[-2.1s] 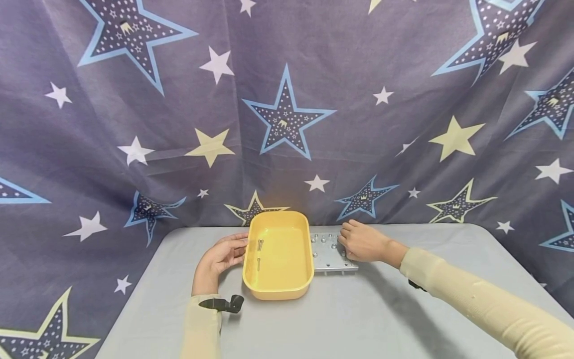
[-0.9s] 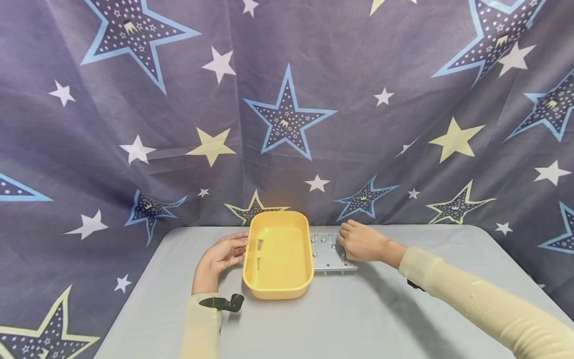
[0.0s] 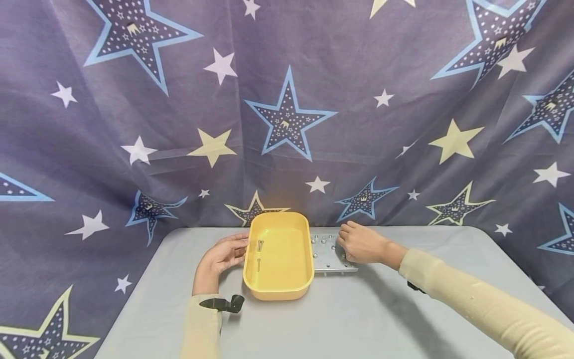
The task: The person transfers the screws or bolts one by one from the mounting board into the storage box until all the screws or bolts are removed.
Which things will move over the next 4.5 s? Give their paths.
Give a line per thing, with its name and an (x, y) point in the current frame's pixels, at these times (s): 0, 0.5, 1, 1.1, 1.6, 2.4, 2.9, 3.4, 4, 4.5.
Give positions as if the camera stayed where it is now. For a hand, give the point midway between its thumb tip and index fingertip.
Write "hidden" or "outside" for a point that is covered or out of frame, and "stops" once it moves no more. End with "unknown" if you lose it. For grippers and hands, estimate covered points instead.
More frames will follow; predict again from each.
right hand: (336, 244) (336, 245) (338, 246) (337, 246) (337, 242) (324, 235) (313, 225) (302, 217) (289, 209) (279, 210)

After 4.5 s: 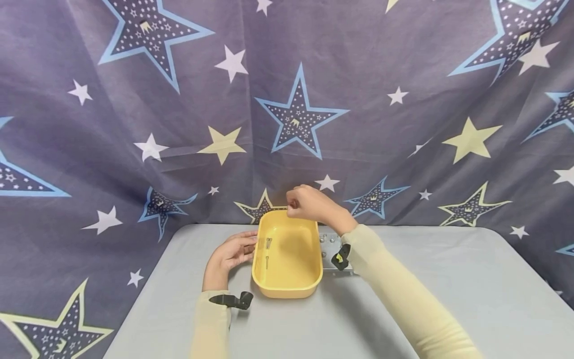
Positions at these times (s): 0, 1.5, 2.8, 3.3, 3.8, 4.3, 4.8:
small silver bolt: hidden (276, 234) (273, 245) stops
right hand: (288, 209) (274, 230) (269, 237) stops

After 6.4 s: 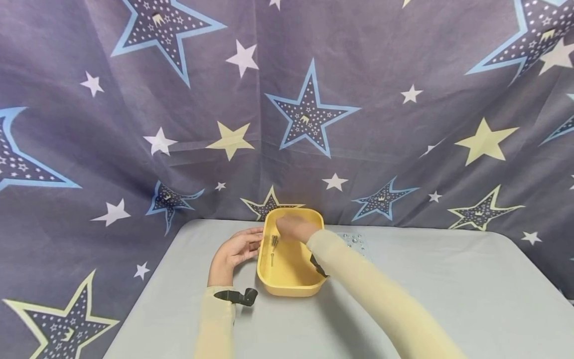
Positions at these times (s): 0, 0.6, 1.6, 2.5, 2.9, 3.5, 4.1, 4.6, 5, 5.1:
right hand: (279, 234) (279, 228) (321, 229) (339, 243) stops

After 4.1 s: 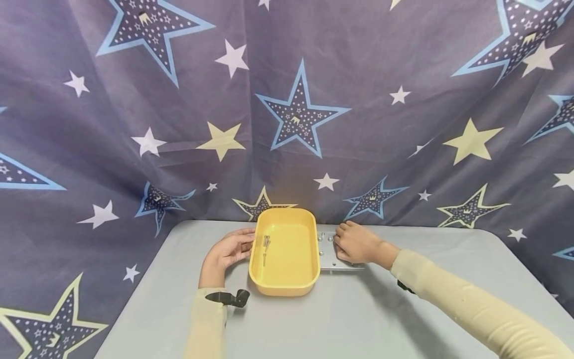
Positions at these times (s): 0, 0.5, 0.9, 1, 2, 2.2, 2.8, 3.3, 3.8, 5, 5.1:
right hand: (330, 245) (331, 246) (330, 245) (330, 245) (333, 246) (334, 246) (333, 246) (333, 245) (331, 245) (335, 230) (335, 228)

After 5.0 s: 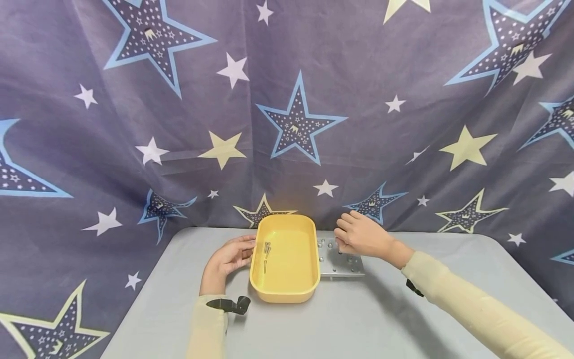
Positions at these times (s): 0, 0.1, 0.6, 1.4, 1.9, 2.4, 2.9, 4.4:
small silver bolt: (340, 251) (340, 250) (340, 250) (334, 246) hidden hidden hidden (288, 233)
right hand: (334, 234) (334, 233) (333, 232) (326, 226) (323, 219) (321, 218) (315, 219) (284, 230)

